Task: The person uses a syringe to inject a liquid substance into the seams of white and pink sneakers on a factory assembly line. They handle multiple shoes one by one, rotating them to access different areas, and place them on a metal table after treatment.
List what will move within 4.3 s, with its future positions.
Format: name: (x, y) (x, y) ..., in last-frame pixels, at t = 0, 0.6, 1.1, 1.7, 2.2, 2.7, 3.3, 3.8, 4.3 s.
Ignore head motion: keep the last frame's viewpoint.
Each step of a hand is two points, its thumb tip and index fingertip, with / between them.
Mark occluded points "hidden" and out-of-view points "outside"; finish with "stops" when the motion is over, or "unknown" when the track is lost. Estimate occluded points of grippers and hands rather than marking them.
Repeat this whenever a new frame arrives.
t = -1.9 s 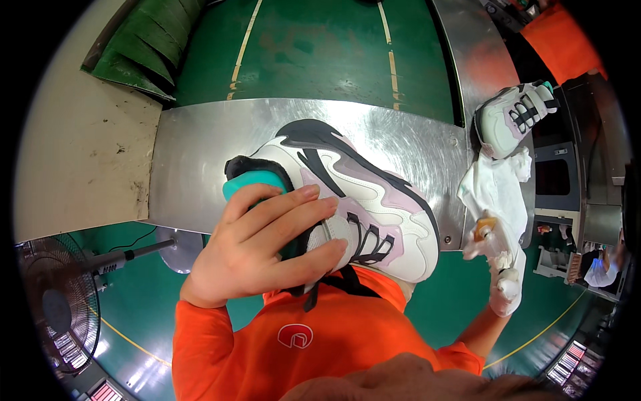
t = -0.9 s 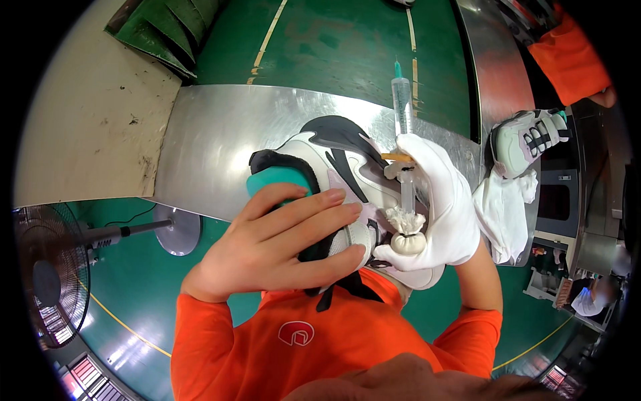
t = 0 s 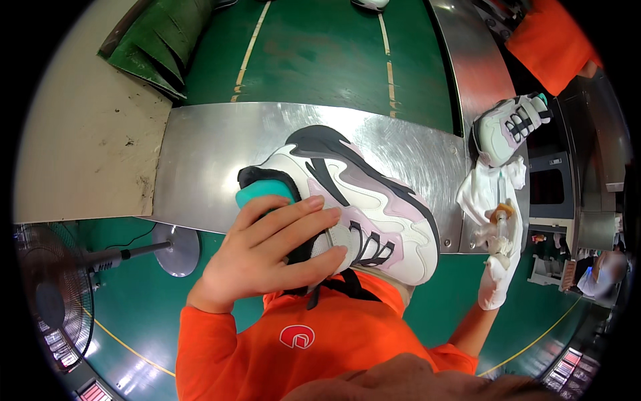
clear syringe with green tip: (502, 209) (474, 232) (443, 213) (438, 210) (440, 210) (449, 212) (467, 233) (475, 259) (477, 270)
white and pink sneaker: (346, 209) (347, 203) (344, 202) (342, 200) (344, 200) (345, 204) (348, 209) (350, 216) (359, 223)
left hand: (315, 250)/(333, 253) (325, 245)/(343, 244) (329, 247)/(341, 247) (330, 246)/(342, 248) (325, 245)/(343, 246) (329, 250)/(341, 247) (318, 244)/(337, 246) (310, 250)/(328, 243) (326, 276)/(348, 273)
right hand: (486, 259)/(505, 205) (499, 288)/(479, 228) (502, 268)/(441, 202) (506, 265)/(436, 199) (513, 267)/(435, 200) (537, 266)/(447, 200) (536, 286)/(465, 222) (530, 314)/(470, 247) (512, 328)/(473, 258)

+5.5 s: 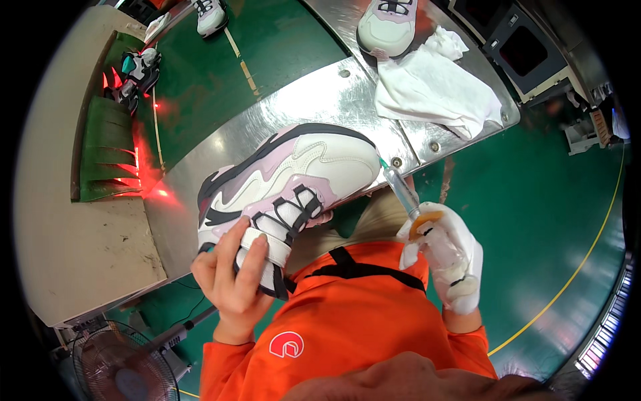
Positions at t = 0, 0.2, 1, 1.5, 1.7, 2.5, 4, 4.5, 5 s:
clear syringe with green tip: (418, 215) (406, 213) (377, 210) (387, 204) (398, 201) (162, 135) (481, 77) (445, 139) (432, 205)
white and pink sneaker: (285, 195) (282, 182) (282, 153) (278, 148) (272, 159) (194, 181) (402, 101) (275, 197) (273, 196)
left hand: (274, 253)/(260, 236) (268, 240)/(245, 213) (247, 188)/(223, 139) (297, 125)/(305, 85) (349, 153)/(350, 130) (129, 165)/(135, 130) (355, 163)/(352, 86) (224, 250)/(219, 240) (230, 251)/(215, 231)
right hand: (443, 305)/(414, 206) (415, 307)/(401, 209) (374, 285)/(373, 215) (395, 291)/(380, 202) (419, 278)/(393, 196) (201, 187)/(187, 109) (468, 79)/(487, 65) (452, 198)/(451, 129) (491, 253)/(433, 192)

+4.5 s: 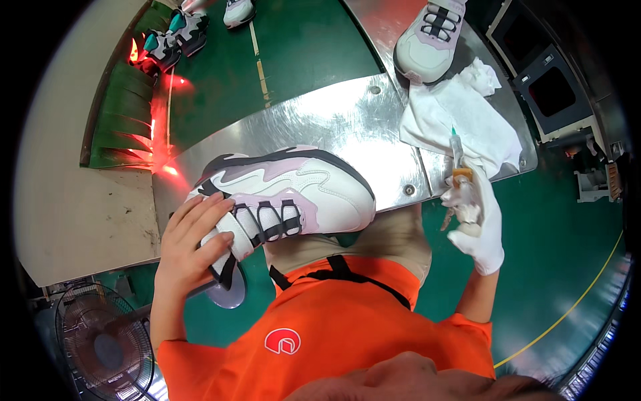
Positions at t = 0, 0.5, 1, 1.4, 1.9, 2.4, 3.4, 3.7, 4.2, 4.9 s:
clear syringe with green tip: (461, 173) (435, 237) (416, 240) (415, 247) (415, 251) (434, 247) (411, 170) (403, 170) (403, 170) (449, 152)
white and pink sneaker: (285, 198) (285, 197) (284, 199) (285, 197) (284, 197) (281, 197) (280, 195) (281, 195) (280, 201) (135, 211)
left hand: (227, 243)/(225, 234) (233, 245)/(223, 224) (235, 242)/(222, 224) (234, 243)/(221, 224) (233, 244)/(220, 223) (234, 241)/(221, 222) (231, 223)/(228, 197) (237, 238)/(227, 218) (237, 239)/(229, 220) (137, 212)/(110, 206)
right hand: (455, 233)/(468, 163) (481, 294)/(439, 225) (450, 308)/(417, 232) (444, 335)/(419, 243) (442, 339)/(420, 247) (461, 338)/(435, 240) (383, 244)/(416, 162) (374, 253)/(404, 166) (381, 250)/(407, 163) (412, 186)/(449, 140)

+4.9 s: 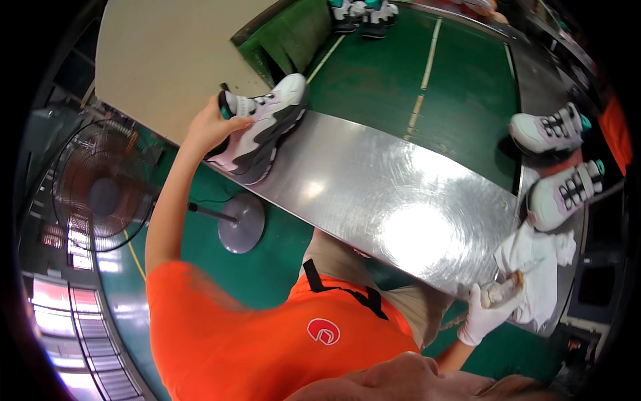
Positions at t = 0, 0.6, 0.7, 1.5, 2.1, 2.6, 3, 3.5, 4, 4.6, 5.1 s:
clear syringe with green tip: (512, 283) (503, 286) (502, 287) (519, 281) (485, 300) (477, 288) (482, 300) (481, 311) (470, 320) (449, 310) (433, 285)
white and pink sneaker: (260, 125) (280, 121) stops
white and pink sneaker: (547, 133) (547, 133) (547, 133) (409, 186) (384, 221) (375, 221) (379, 223) (376, 232) (377, 229) (390, 216) (406, 197)
left hand: (252, 125)/(229, 96) (483, 110)/(504, 96) (528, 112)/(549, 122) (364, 189)/(393, 192) (325, 224)/(337, 221) (327, 230)/(337, 226) (330, 228)/(344, 220) (326, 244)/(340, 239) (336, 262)/(345, 240) (340, 238)/(365, 208) (369, 196)/(388, 153)
right hand: (472, 286)/(517, 274) (455, 301)/(501, 286) (452, 304)/(501, 284) (482, 303)/(520, 279) (500, 363)/(495, 300) (503, 345)/(487, 288) (511, 352)/(493, 298) (495, 361)/(481, 305) (476, 376)/(466, 309) (395, 379)/(441, 311) (384, 339)/(429, 288)

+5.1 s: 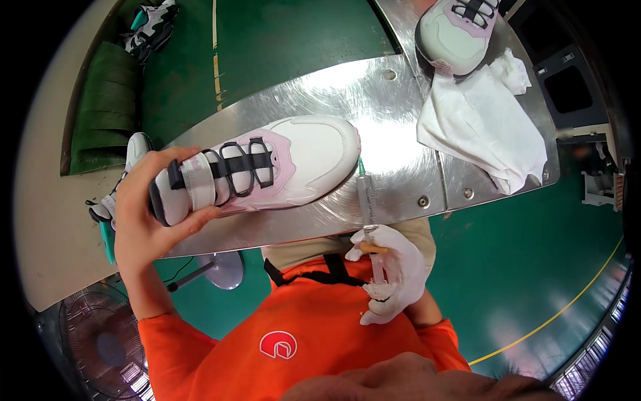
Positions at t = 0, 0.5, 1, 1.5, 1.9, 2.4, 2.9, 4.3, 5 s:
clear syringe with green tip: (371, 229) (446, 206) (412, 165) (471, 171) (473, 174) (521, 267) (440, 247) (326, 112) (357, 156)
white and pink sneaker: (260, 167) (265, 198) (258, 206) (249, 166) (216, 201) (203, 247) (191, 243) (227, 154) (239, 158)
left hand: (211, 212)/(189, 157) (228, 264)/(198, 225) (228, 272)/(212, 253) (296, 134)/(320, 95) (274, 188)/(294, 106) (125, 207)/(132, 84) (123, 188)/(144, 60) (136, 97)/(157, 74) (141, 101)/(160, 81)
right hand: (361, 315)/(365, 239) (414, 291)/(444, 201) (356, 257)/(418, 159) (410, 231)/(469, 163) (434, 224)/(473, 156) outside/(539, 208) unknown

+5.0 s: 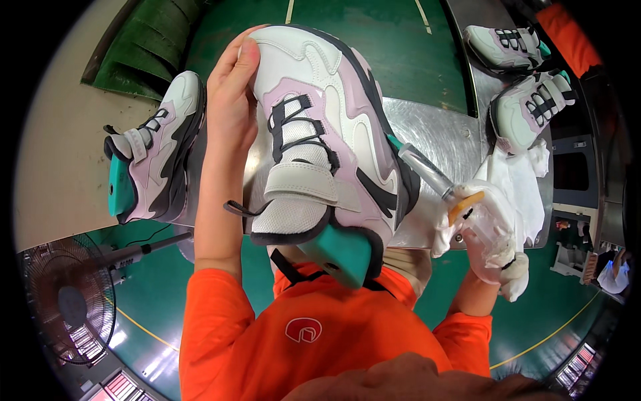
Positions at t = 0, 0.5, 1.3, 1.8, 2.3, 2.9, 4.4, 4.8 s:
clear syringe with green tip: (453, 196) (500, 191) (492, 226) (493, 209) (496, 217) (499, 221) (499, 256) (471, 222)
white and pink sneaker: (329, 150) (343, 130) outside outside outside hidden hidden hidden
white and pink sneaker: (504, 48) (504, 48) (504, 48) (485, 42) (365, 211) (357, 203) (355, 204) (352, 201)
left hand: (248, 39)/(268, 29) (307, 9)/(322, 10) outside/(480, 0) (461, 1)/(490, 7) (315, 237)/(346, 221) (316, 242)/(333, 236) (322, 235)/(337, 236) (326, 240)/(341, 245)
right hand: (500, 225)/(463, 171) (501, 231)/(498, 185) (437, 248)/(486, 224) (444, 225)/(489, 202) (460, 238)/(504, 206) (471, 252)/(503, 208) (485, 304)/(499, 243) (534, 276)/(485, 206)

